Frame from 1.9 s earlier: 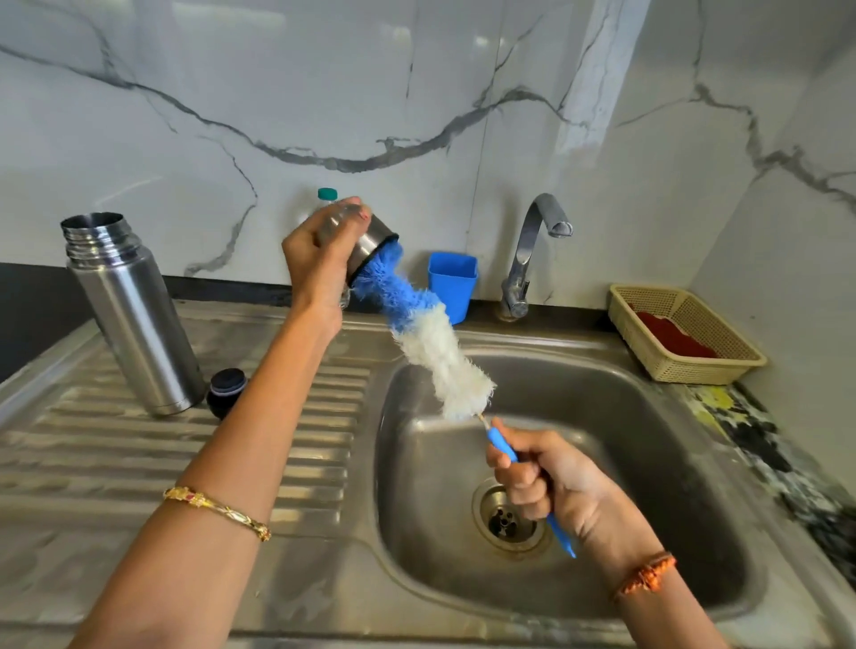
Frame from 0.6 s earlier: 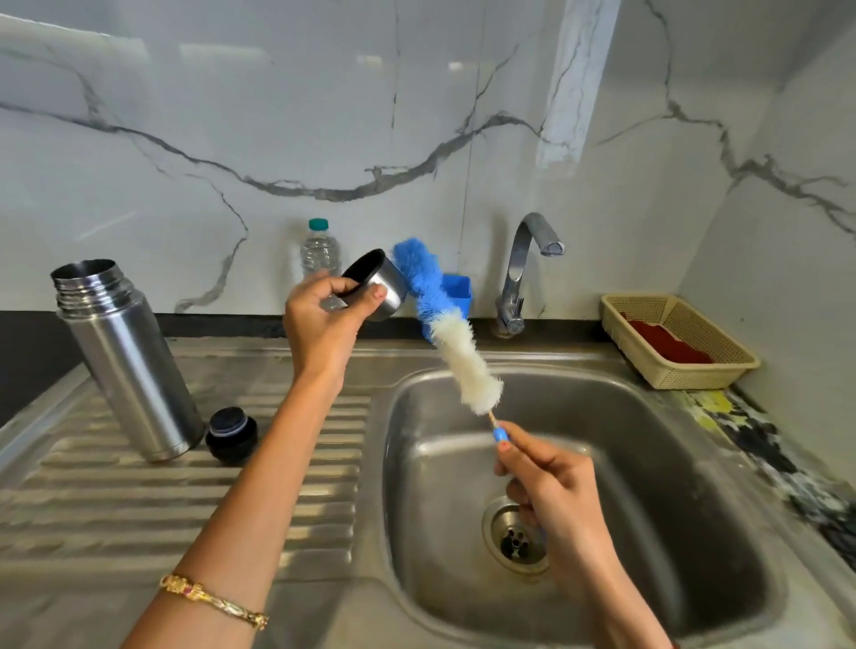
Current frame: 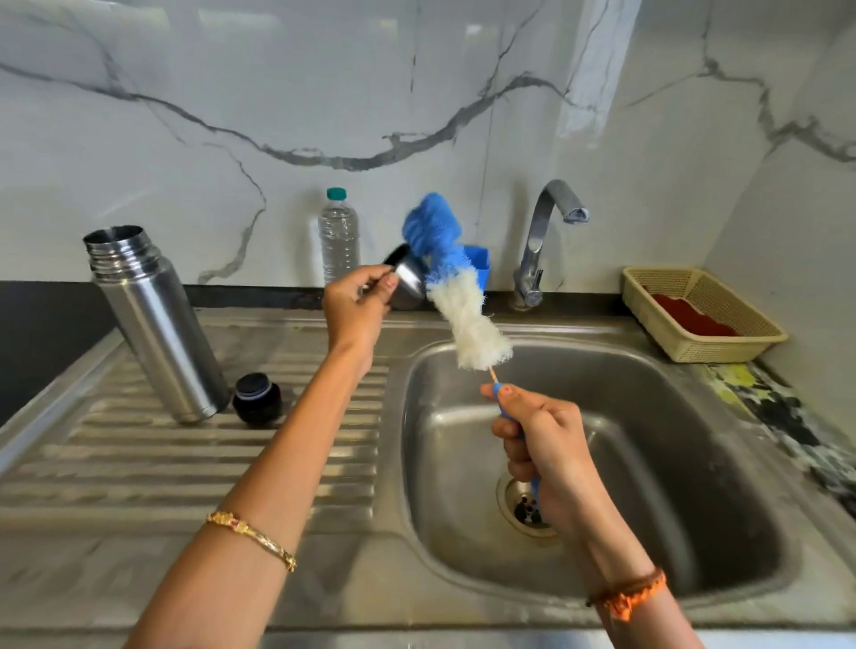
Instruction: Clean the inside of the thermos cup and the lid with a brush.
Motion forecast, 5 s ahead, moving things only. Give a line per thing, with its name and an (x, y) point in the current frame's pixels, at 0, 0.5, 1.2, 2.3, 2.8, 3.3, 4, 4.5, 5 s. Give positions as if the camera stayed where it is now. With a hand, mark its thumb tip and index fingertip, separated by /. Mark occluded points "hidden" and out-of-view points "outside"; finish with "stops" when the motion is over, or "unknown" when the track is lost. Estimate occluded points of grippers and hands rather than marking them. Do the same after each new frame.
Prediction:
small steel cup lid: (405, 276) (388, 294) (391, 243) (385, 286) (391, 278) (398, 270) (398, 233) (414, 269) (431, 253)
blue and white bottle brush: (479, 340) (470, 369) (487, 378) (462, 366) (465, 362) (491, 355) (506, 360) (515, 354) (465, 371)
left hand: (391, 279)/(395, 266) (374, 279)/(369, 263) (370, 247)/(359, 228) (383, 278)/(370, 260) (380, 273)/(374, 258) (384, 265)/(382, 264) (369, 251)/(361, 226) (380, 270)/(371, 244) (384, 264)/(393, 262)
right hand: (499, 392)/(478, 395) (498, 422)/(478, 428) (511, 434)/(493, 443) (489, 405)/(482, 434) (494, 411)/(476, 432) (505, 410)/(487, 429) (527, 416)/(504, 425) (532, 408)/(508, 418) (493, 422)/(470, 427)

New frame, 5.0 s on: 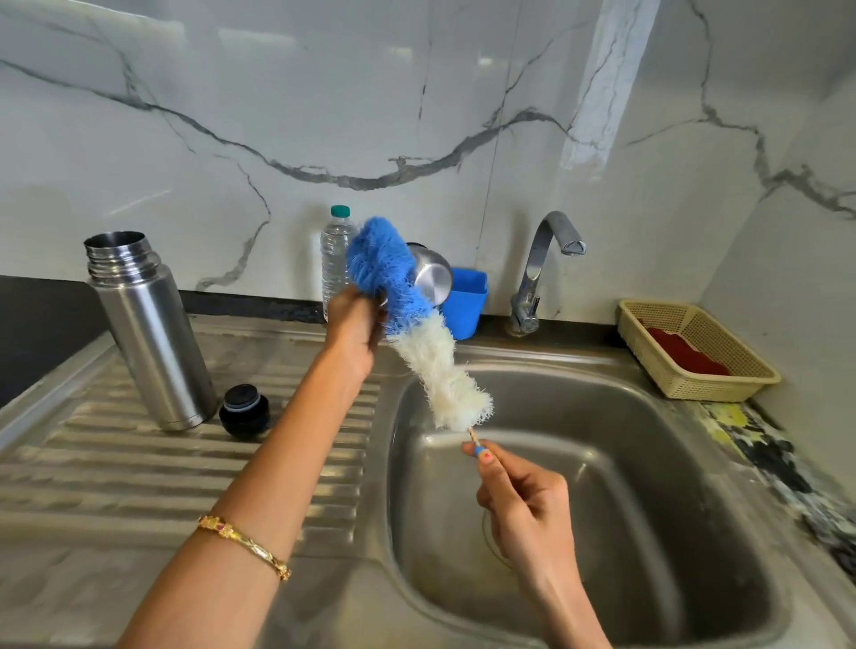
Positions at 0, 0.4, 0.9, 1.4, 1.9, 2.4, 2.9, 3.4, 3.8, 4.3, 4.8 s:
small steel cup lid: (428, 276) (395, 285) (384, 288) (395, 293) (389, 294) (394, 291) (392, 288) (382, 275) (379, 278) (394, 285) (424, 292)
blue and white bottle brush: (455, 396) (480, 383) (472, 381) (476, 369) (476, 393) (486, 383) (461, 363) (471, 398) (470, 400) (487, 406) (496, 403)
left hand: (382, 283)/(390, 282) (375, 278)/(377, 268) (363, 283)/(373, 272) (370, 290)/(368, 283) (377, 287)/(376, 294) (382, 283)/(376, 287) (377, 297)/(376, 297) (369, 294)/(368, 290) (374, 300)/(372, 297) (379, 305)/(376, 301) (399, 303)/(398, 300)
right hand: (480, 450)/(456, 455) (505, 438)/(480, 448) (501, 433)/(475, 437) (502, 422)/(476, 427) (491, 446)/(479, 433) (500, 441)/(495, 426) (477, 414)/(453, 421) (484, 456)/(460, 462) (487, 456)/(464, 465) (507, 462)/(482, 472) (512, 459)/(491, 465)

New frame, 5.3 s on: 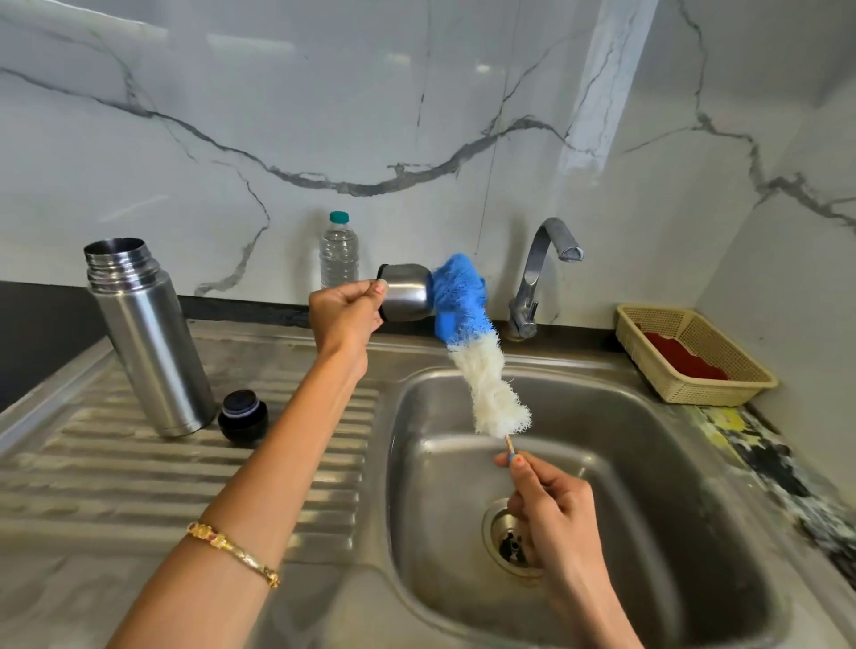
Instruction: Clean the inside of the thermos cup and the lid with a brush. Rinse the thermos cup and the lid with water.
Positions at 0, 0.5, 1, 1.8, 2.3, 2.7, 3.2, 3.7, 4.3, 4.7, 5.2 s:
small steel cup lid: (405, 292) (386, 311) (312, 396) (320, 411) (314, 420) (320, 421) (317, 410) (310, 414) stops
blue and white bottle brush: (496, 404) (473, 427) (474, 444) (512, 295) (493, 244) (480, 250) (491, 252) (503, 254) stops
steel thermos flask: (150, 343) (150, 343) (150, 343) (150, 343) (150, 343) (150, 343) (150, 343) (150, 343) (164, 324) (333, 289) (489, 381)
left hand: (381, 280)/(371, 269) (368, 305)/(360, 299) (312, 402)/(319, 397) (327, 440)/(305, 436) (334, 430)/(307, 417) (335, 428)/(307, 419) (336, 416)/(325, 398) (220, 364)/(142, 327) (205, 318)/(145, 297) (383, 302)/(329, 262) (530, 377)/(486, 350)
right hand: (514, 459)/(490, 465) (495, 482)/(471, 492) (495, 500)/(475, 500) (581, 332)/(586, 334) (527, 202)/(526, 209) (500, 222)/(500, 213) (512, 235)/(494, 192) (329, 348)/(306, 307) (333, 383)/(320, 354) (468, 371)/(463, 371) (538, 320)/(521, 343)

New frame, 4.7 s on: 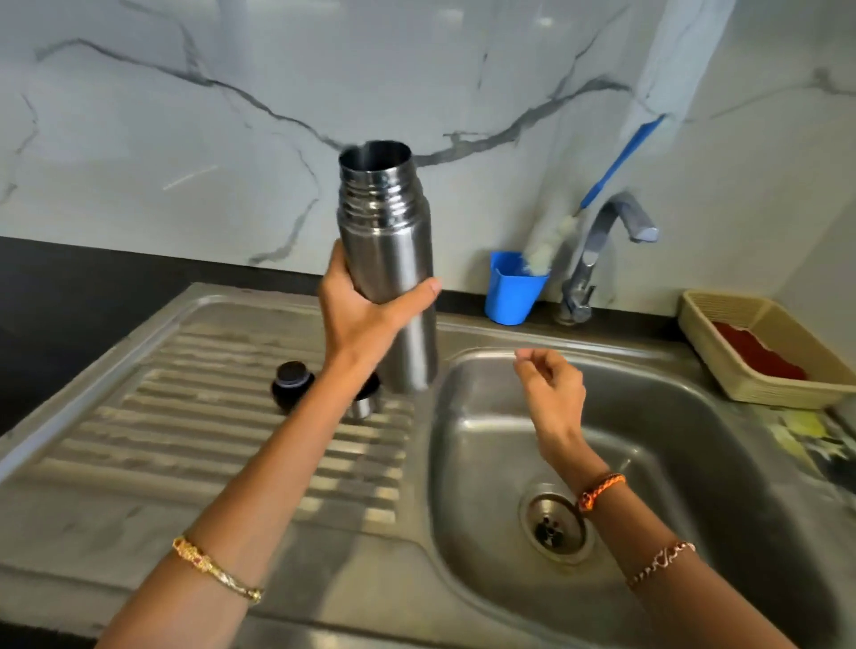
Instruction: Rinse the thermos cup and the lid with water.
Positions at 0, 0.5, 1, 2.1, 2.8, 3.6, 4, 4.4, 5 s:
steel thermos flask: (391, 268) (542, 367) (548, 369) (537, 375) (587, 348) (592, 358) (602, 342) (597, 345) (561, 353)
chrome faucet handle: (576, 304) (576, 304) (589, 304) (613, 293) stops
left hand: (442, 283)/(387, 239) (588, 366)/(540, 335) (587, 378)/(551, 341) (577, 382)/(541, 346) (598, 377)/(561, 328) (515, 353)/(518, 359) (520, 354)/(542, 357) (514, 351)/(529, 360) (502, 354)/(512, 372)
right hand: (521, 356)/(515, 355) (595, 303)/(574, 327) (576, 295)/(572, 303) (588, 299)/(586, 319) (633, 297)/(626, 309) (539, 359)/(528, 343) (535, 372)/(524, 357) (552, 355)/(540, 335) (626, 283)/(628, 283)

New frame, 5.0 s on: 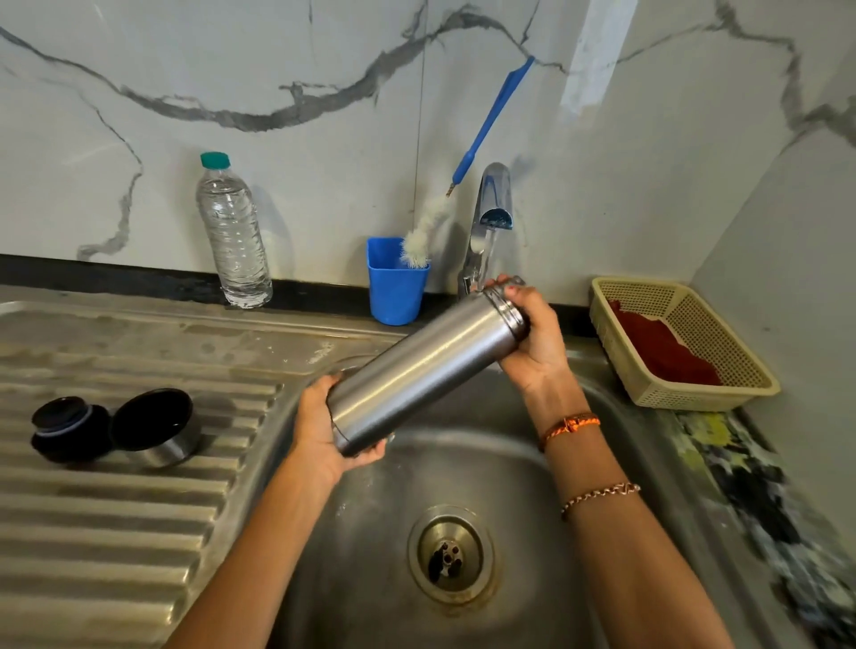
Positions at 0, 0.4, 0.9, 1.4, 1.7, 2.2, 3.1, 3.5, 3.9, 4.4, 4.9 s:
steel thermos flask: (425, 367) (404, 371) (398, 392) (401, 396) (412, 390) (493, 354) (508, 373) (489, 355) (512, 343) (475, 349) (449, 347)
left hand: (356, 370)/(369, 391) (335, 383)/(352, 397) (340, 418)/(379, 446) (349, 420)/(389, 446) (356, 415)/(395, 438) (472, 325)/(456, 302) (470, 294)/(474, 301) (421, 326)/(417, 349) (405, 324)/(431, 336) (375, 334)/(394, 351) (356, 331)/(374, 352)
right hand: (492, 279)/(496, 278) (453, 276)/(470, 281) (438, 306)/(443, 279) (416, 307)/(433, 278) (435, 290)/(447, 280) (559, 345)/(540, 360) (579, 382)/(563, 384) (597, 311)/(605, 307) (400, 353)/(409, 330) (412, 341)/(420, 336) (433, 325)/(431, 307)

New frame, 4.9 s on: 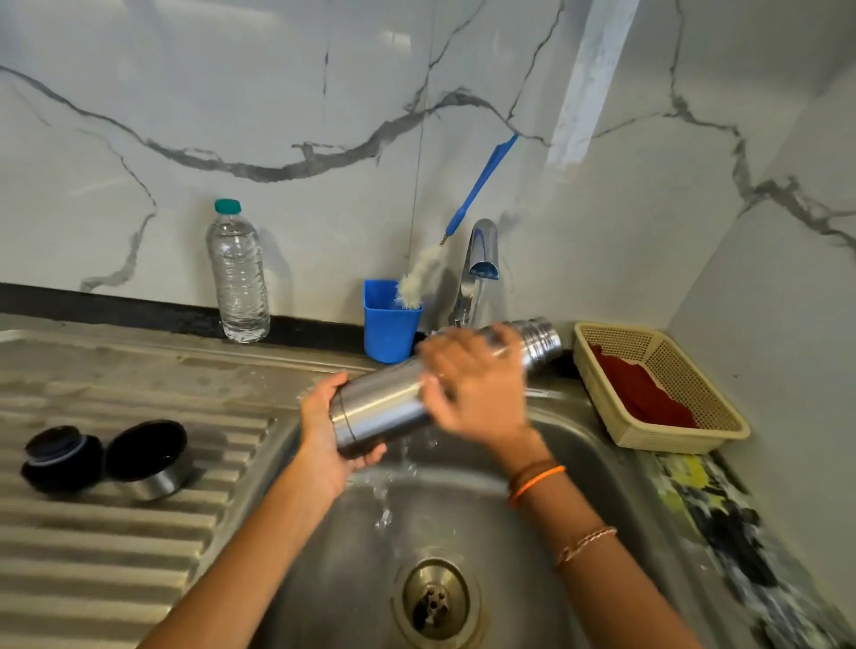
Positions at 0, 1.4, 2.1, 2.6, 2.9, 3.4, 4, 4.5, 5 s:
steel thermos flask: (439, 385) (459, 381) (432, 388) (404, 384) (446, 370) (446, 380) (441, 376) (445, 363) (422, 383)
left hand: (351, 369)/(367, 389) (361, 382)/(383, 399) (376, 386)/(364, 371) (331, 372)/(346, 387) (359, 379)/(384, 384) (361, 383)/(385, 398) (377, 369)/(362, 358) (354, 363)/(373, 379) (337, 383)/(354, 407)
right hand: (424, 364)/(422, 347) (369, 414)/(371, 384) (509, 316)/(515, 316) (427, 332)/(434, 328) (356, 413)/(363, 393) (383, 394)/(386, 383) (535, 320)/(544, 333) (412, 353)/(419, 333) (455, 338)/(457, 323)

